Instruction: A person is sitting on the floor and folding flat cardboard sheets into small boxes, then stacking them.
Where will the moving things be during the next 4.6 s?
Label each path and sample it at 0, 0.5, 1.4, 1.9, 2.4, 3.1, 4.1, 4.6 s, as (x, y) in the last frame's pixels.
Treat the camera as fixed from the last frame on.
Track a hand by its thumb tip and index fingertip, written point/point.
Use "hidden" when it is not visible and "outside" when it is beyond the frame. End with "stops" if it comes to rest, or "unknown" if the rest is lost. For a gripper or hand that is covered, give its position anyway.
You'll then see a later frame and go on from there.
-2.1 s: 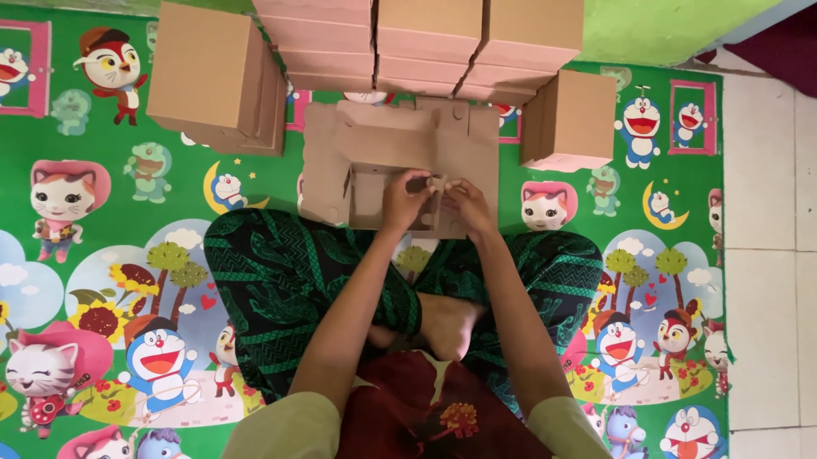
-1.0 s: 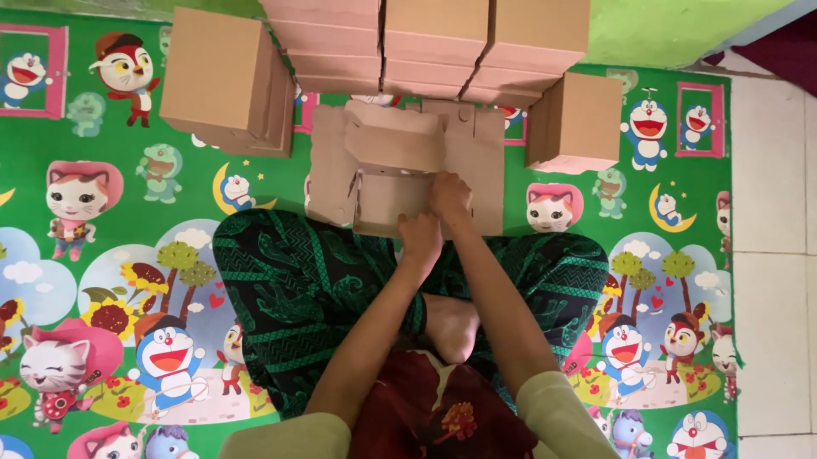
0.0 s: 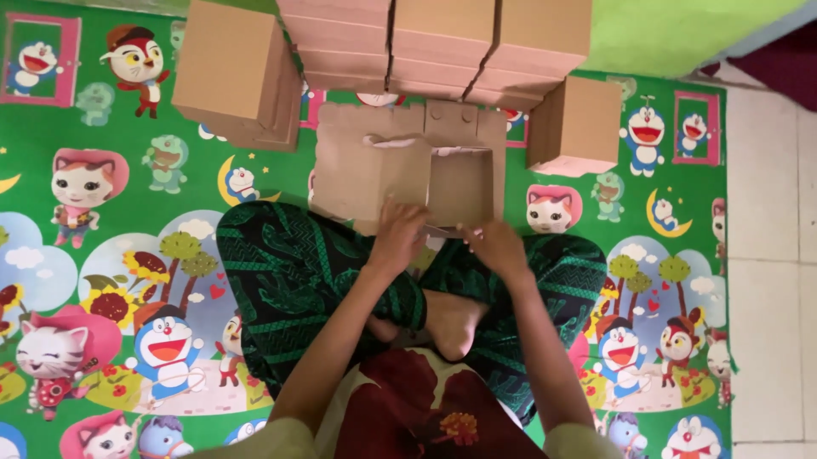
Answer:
small brown cardboard box with hinged lid: (429, 186) (430, 189) (420, 171) (418, 175) (424, 179) (422, 184) (432, 170) (439, 166)
left hand: (427, 230)/(431, 215) (428, 227)/(427, 235) (434, 207)/(435, 208) (439, 210)/(442, 200) (450, 215)/(454, 204) (444, 211)/(447, 222) (401, 239)/(395, 233) (401, 223)/(400, 225)
right hand: (463, 229)/(469, 247) (459, 211)/(465, 232) (444, 215)/(449, 215) (446, 213)/(447, 216) (460, 210)/(466, 212) (486, 208)/(484, 212) (413, 227)/(419, 231) (425, 231)/(428, 235)

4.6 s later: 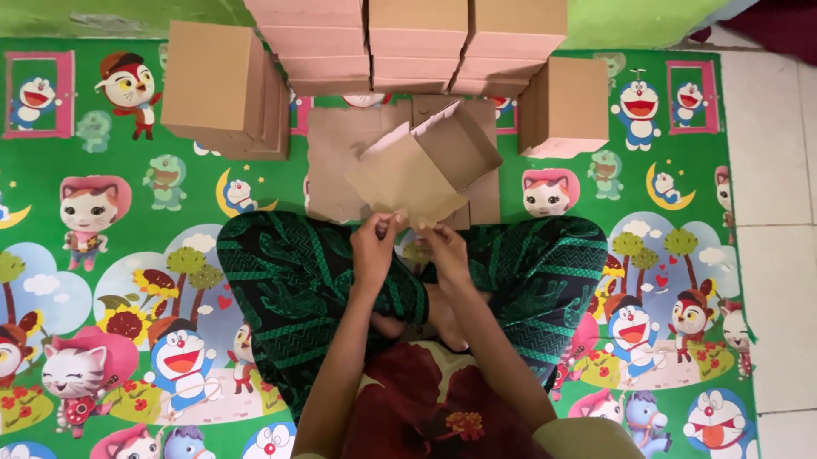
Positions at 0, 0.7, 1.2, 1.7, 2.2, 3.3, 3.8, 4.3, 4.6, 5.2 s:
small brown cardboard box with hinged lid: (428, 161) (430, 167) (428, 169) (429, 168) (424, 158) (416, 160) (407, 169) (413, 178) (412, 181) (408, 188)
left hand: (395, 219)/(394, 221) (414, 236)/(415, 228) (416, 237)/(420, 228) (424, 240)/(429, 227) (422, 240)/(423, 214) (370, 170)/(343, 128) (367, 193)/(363, 157) (396, 164)/(394, 153) (468, 164)/(453, 141) (449, 146)/(446, 145)
right hand: (420, 226)/(424, 230) (419, 237)/(424, 236) (432, 235)/(429, 235) (433, 241)/(432, 237) (427, 245)/(423, 219) (428, 215)/(422, 206) (449, 165)/(464, 154) (457, 159)/(464, 129) (470, 148)/(470, 135) (464, 161)/(468, 152)

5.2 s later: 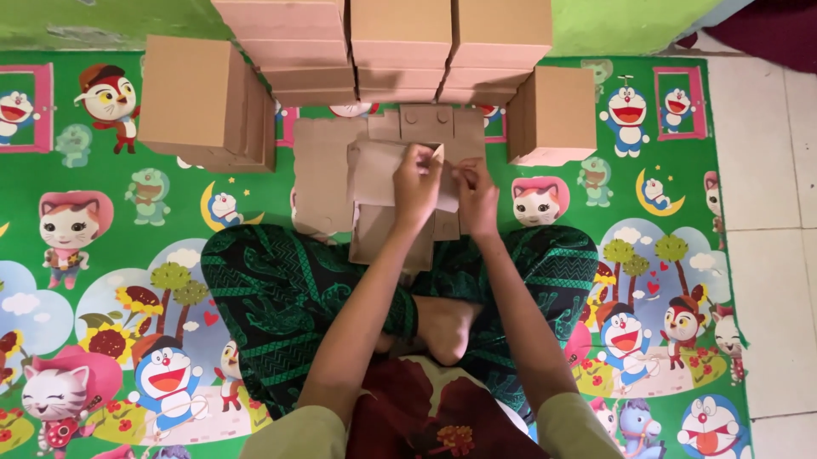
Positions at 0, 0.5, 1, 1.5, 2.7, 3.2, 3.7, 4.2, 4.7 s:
small brown cardboard box with hinged lid: (396, 201) (395, 199) (391, 200) (395, 199) (406, 196) (404, 185) (398, 186) (399, 189) (406, 171)
left hand: (438, 159)/(434, 157) (440, 177)/(442, 163) (442, 166)/(432, 156) (432, 183)/(437, 154) (357, 140)/(358, 137) (367, 194)/(338, 176) (364, 220)/(356, 197) (358, 157)/(354, 165) (358, 165)/(356, 138)
right hand: (453, 172)/(457, 164) (447, 166)/(448, 162) (452, 167)/(450, 159) (434, 172)/(445, 165) (446, 136)/(444, 131) (439, 197)/(438, 200) (426, 220)/(435, 221) (430, 159)/(444, 162) (460, 170)/(453, 141)

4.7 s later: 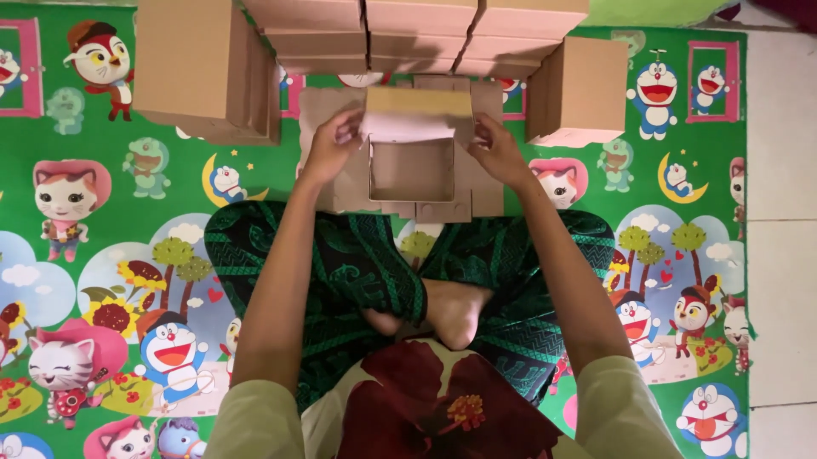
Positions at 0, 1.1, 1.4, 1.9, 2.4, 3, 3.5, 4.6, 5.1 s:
small brown cardboard box with hinged lid: (412, 147) (405, 170) (401, 164) outside outside stops
left hand: (363, 140)/(361, 110) (374, 184)/(362, 184) (382, 176)/(360, 167) outside (392, 196)/(359, 155) (384, 205)/(354, 160) (381, 203)/(352, 172) (383, 207)/(356, 159) (385, 207)/(350, 164)
right hand: (471, 148)/(464, 117) (442, 186)/(446, 174) (435, 187)/(446, 162) outside (475, 146)/(494, 121) (454, 181)/(464, 162) (440, 127)/(440, 99) (440, 185)/(455, 176) (438, 163)/(448, 165)

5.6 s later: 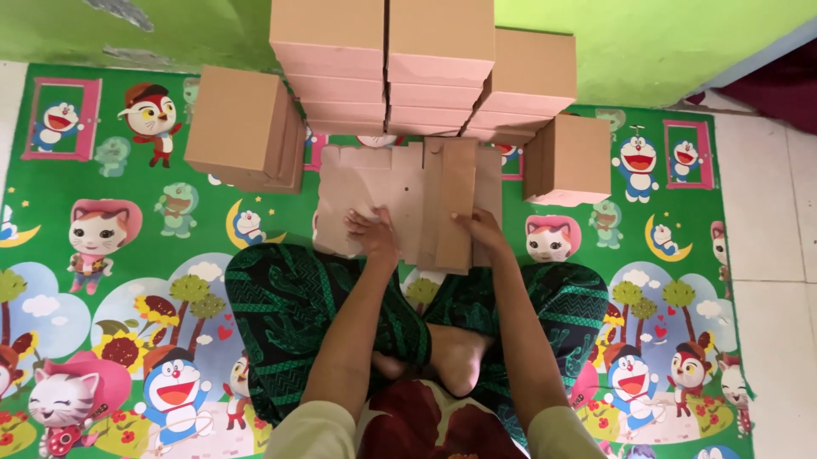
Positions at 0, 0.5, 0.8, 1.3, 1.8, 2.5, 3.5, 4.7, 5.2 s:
flat die-cut cardboard sheet: (402, 204) (406, 201) (403, 198) (410, 197) (410, 197) (389, 192) (388, 195) (381, 190) (397, 204)
left hand: (395, 247)/(368, 206) (383, 236)/(376, 204) (390, 240)/(375, 206) (393, 244)/(377, 204) (397, 247)/(375, 203) (380, 202)/(371, 203) (377, 231)/(390, 203) (382, 247)/(373, 192) (390, 195)/(387, 191)
right hand: (453, 218)/(455, 211) (455, 215)/(466, 208) (452, 216)/(468, 207) (455, 218)/(458, 211) (456, 215)/(465, 208) (386, 207)/(401, 183) (415, 177)/(420, 158) (396, 172)/(389, 150) (427, 261)/(423, 236)

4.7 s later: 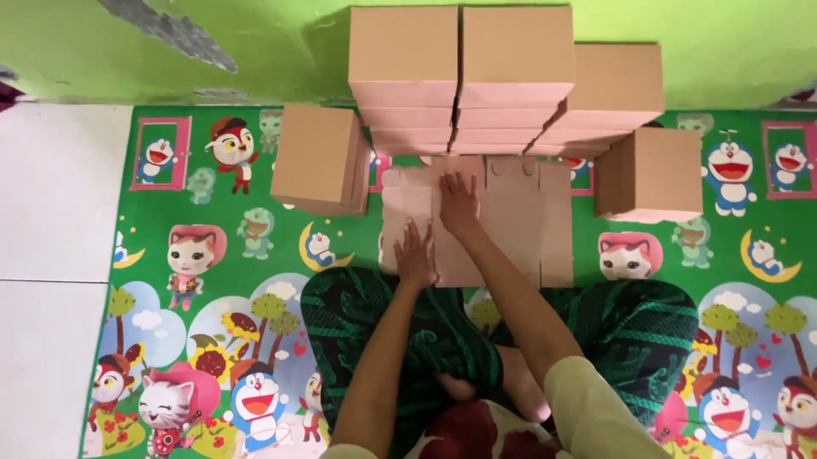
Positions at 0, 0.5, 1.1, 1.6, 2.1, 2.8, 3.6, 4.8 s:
flat die-cut cardboard sheet: (437, 223) (452, 236) (466, 238) (467, 238) (469, 237) (469, 235) (469, 230) (497, 234)
left hand: (439, 280)/(428, 225) (445, 227)/(442, 222) (413, 246)/(381, 234) (422, 253)/(378, 245) (441, 267)/(394, 246) (430, 239)/(416, 217) (409, 279)/(407, 264) (503, 273)/(494, 228)
right hand: (451, 202)/(443, 180) (487, 295)/(481, 269) (541, 288)/(526, 247) (537, 273)/(521, 243) (532, 265)/(519, 240) (530, 263)/(514, 237) (531, 281)/(516, 237) (524, 281)/(526, 225)

